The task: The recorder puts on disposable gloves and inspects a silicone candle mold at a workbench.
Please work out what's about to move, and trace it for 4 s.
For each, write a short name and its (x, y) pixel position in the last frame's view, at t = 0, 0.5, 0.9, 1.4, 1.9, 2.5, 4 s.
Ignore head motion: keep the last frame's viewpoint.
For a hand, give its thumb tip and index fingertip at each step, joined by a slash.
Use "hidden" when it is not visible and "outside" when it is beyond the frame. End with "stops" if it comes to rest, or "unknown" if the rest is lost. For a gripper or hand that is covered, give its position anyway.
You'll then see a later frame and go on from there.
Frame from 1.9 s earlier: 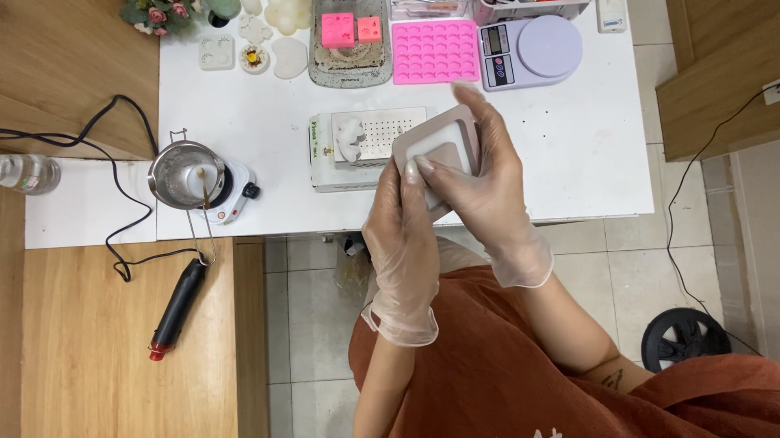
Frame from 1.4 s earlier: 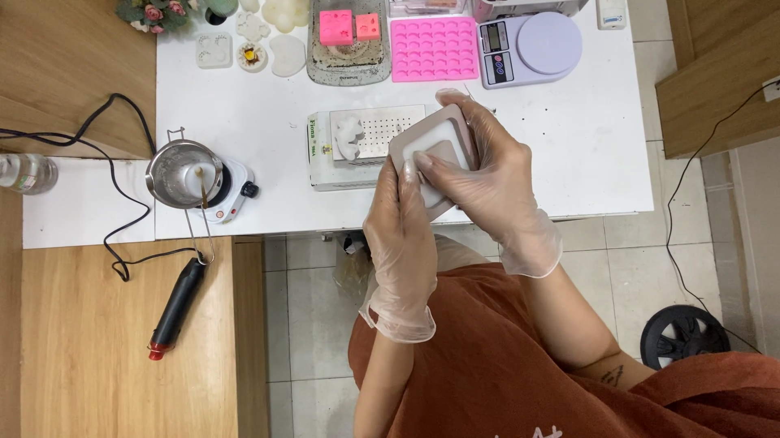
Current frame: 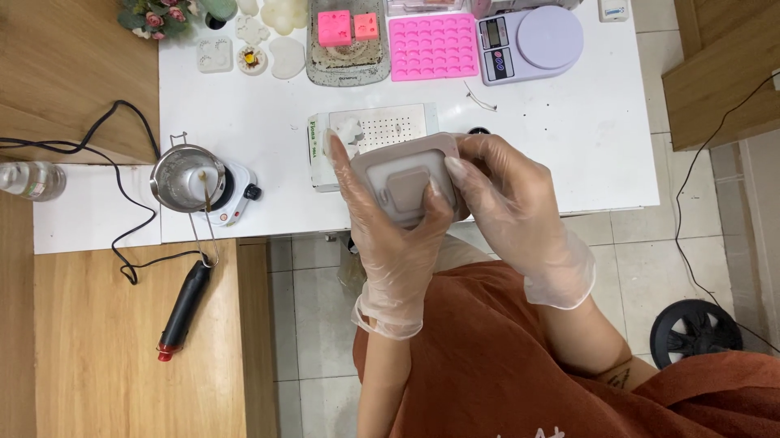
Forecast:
square taupe silicone mold with white wax: (408, 185) (406, 186) (425, 196) (413, 180) (408, 185) (419, 183) (410, 175)
left hand: (437, 187)/(332, 136) (435, 190)/(330, 140) (436, 198)/(370, 133) (437, 186)/(366, 136) (438, 186)/(339, 147) (434, 191)/(362, 139) (436, 184)/(351, 136)
right hand: (458, 165)/(451, 151) (456, 168)/(449, 153) (453, 161)/(440, 148) (446, 150)/(432, 147) (445, 162)/(435, 146) (448, 152)/(435, 132) (453, 149)/(447, 150)

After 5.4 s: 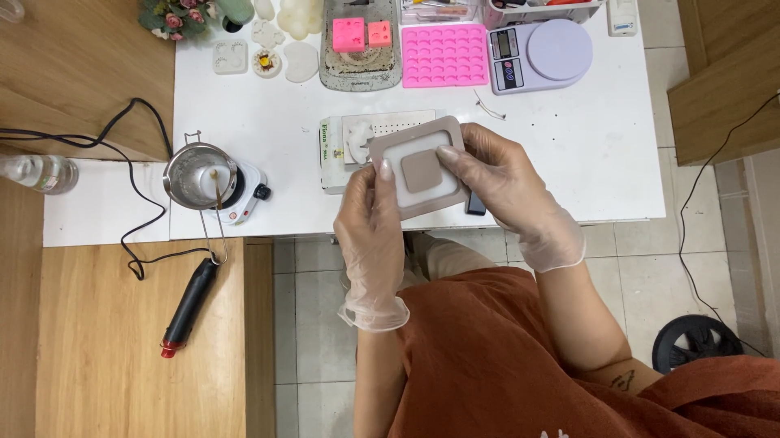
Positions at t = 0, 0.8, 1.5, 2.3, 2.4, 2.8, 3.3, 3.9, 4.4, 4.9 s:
square taupe silicone mold with white wax: (420, 169) (426, 174) (426, 202) (415, 187) (413, 186) (418, 178) (416, 168) (433, 181) stops
left hand: (388, 172)/(394, 167) (383, 164)/(403, 164) (381, 153)/(406, 151) (366, 157)/(402, 182) (359, 158)/(403, 177) (360, 163)/(392, 162) (354, 167)/(375, 159) (387, 160)/(400, 165) (388, 169)/(393, 157) (380, 154)/(408, 147)
right hand: (441, 154)/(433, 150) (459, 133)/(438, 151) (448, 139)/(417, 145) (444, 140)/(421, 159) (443, 142)/(418, 152) (451, 137)/(423, 149) (468, 129)/(444, 154) (467, 118)/(438, 130) (458, 120)/(427, 134) (461, 122)/(423, 134)

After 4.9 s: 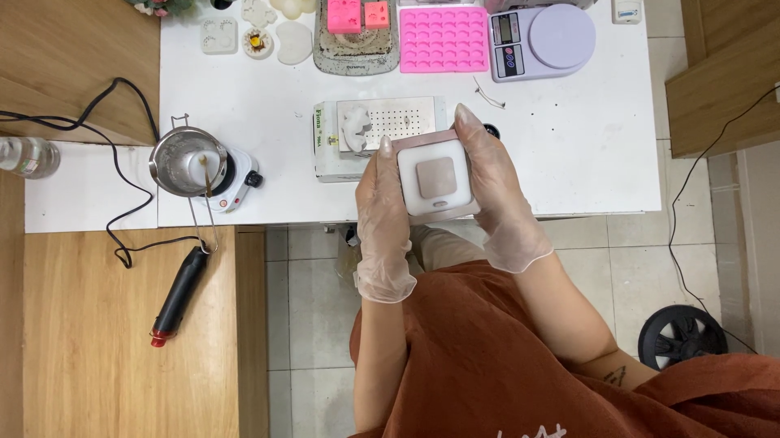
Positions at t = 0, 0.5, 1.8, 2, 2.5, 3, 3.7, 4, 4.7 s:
square taupe silicone mold with white wax: (435, 176) (437, 176) (397, 157) (403, 152) (412, 150) (408, 146) (427, 149) (415, 162) (418, 172)
left hand: (381, 144)/(409, 137) (385, 144)/(415, 140) (339, 157)/(372, 147) (343, 155)/(377, 140) (354, 150)/(378, 135) (355, 157)/(377, 144) (386, 184)/(375, 161) (357, 140)/(383, 129) (358, 139)/(393, 132)
right hand: (466, 112)/(424, 123) (462, 111)/(425, 123) (449, 132)/(418, 162) (465, 124)/(426, 148) (482, 123)/(433, 137) (469, 130)/(418, 135) (471, 123)/(457, 141) (459, 128)/(447, 155) (467, 128)/(430, 127)

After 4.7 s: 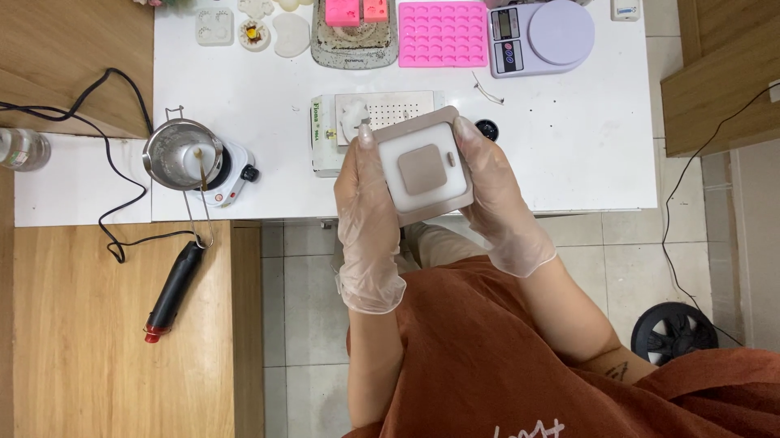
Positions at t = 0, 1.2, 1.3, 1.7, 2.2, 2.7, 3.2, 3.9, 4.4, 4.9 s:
square taupe silicone mold with white wax: (420, 168) (414, 170) (416, 169) (432, 169) (435, 170) (435, 175) (423, 178) (415, 160) (414, 155) (422, 145)
left hand: (361, 134)/(396, 127) (362, 142)/(383, 141) (362, 142)/(386, 142) (386, 148)/(403, 158) (381, 138)/(409, 132) (397, 142)/(414, 167) (373, 141)/(396, 136) (345, 149)/(377, 134) (348, 153)/(377, 131) (359, 141)/(386, 135)
right hand: (470, 124)/(432, 123) (452, 130)/(422, 142) (454, 129)/(425, 141) (471, 112)/(438, 131) (476, 116)/(437, 117) (478, 117)/(440, 135) (459, 134)/(429, 152) (461, 134)/(421, 151) (472, 127)/(427, 135) (491, 123)/(438, 121)

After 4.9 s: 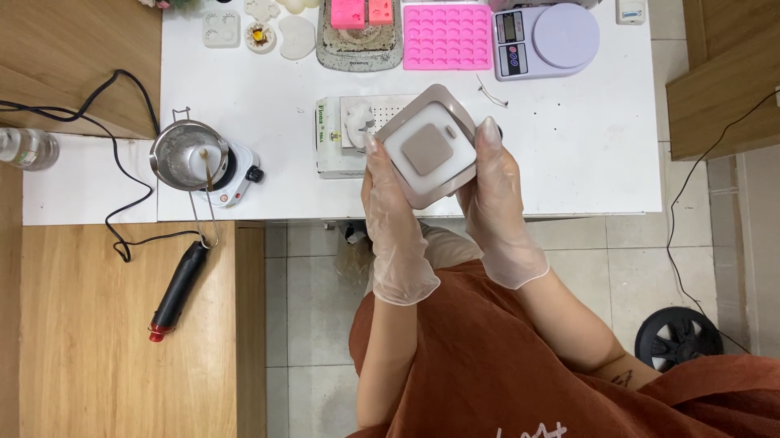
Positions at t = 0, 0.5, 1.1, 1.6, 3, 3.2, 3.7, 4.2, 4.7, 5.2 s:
square taupe silicone mold with white wax: (427, 147) (421, 156) (425, 155) (425, 155) (442, 162) (441, 161) (444, 165) (445, 166) (449, 168) (452, 166)
left hand: (364, 142)/(390, 136) (369, 140)/(389, 129) (373, 145)/(404, 137) (362, 145)/(398, 134) (392, 140)/(408, 151) (394, 139)/(413, 156) (397, 139)/(420, 142) (383, 130)/(416, 124) (396, 137)/(419, 141) (393, 137)/(423, 135)
right hand: (496, 125)/(443, 123) (478, 149)/(469, 180) (491, 146)/(456, 159) (488, 145)/(449, 160) (479, 120)/(458, 139) (472, 112)/(449, 117) (482, 109)/(453, 126) (490, 110)/(450, 117) (498, 114)/(460, 119) (501, 111)/(460, 120)

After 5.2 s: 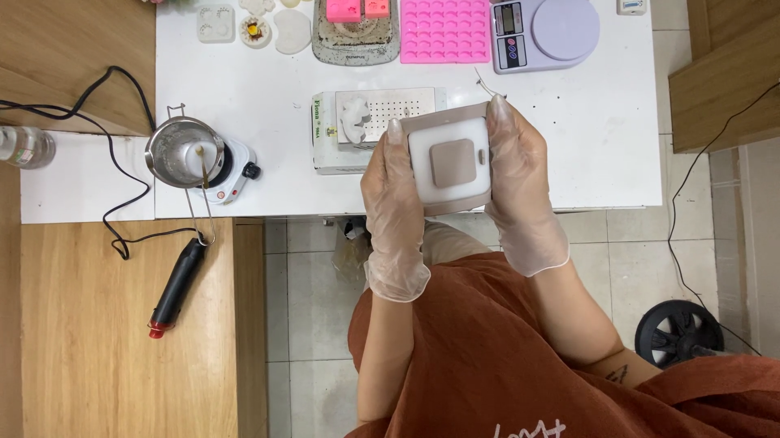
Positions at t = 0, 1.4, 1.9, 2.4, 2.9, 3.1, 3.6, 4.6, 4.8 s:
square taupe silicone mold with white wax: (451, 161) (454, 161) (445, 161) (440, 186) (450, 194) (448, 193) (448, 193) (442, 158) (443, 150)
left hand: (391, 130)/(421, 128) (390, 126)/(425, 120) (388, 127)/(409, 120) (415, 132)/(432, 153) (402, 125)/(436, 129) (401, 124)/(434, 131) (397, 131)/(433, 135) (404, 163)/(426, 170) (401, 152)/(424, 150)
right hand: (502, 104)/(460, 112) (505, 99)/(452, 108) (500, 102)/(459, 111) (464, 122)/(453, 154) (480, 110)/(451, 151) (480, 111)/(452, 150) (477, 118)/(453, 155) (488, 105)/(464, 140) (501, 104)/(470, 133)

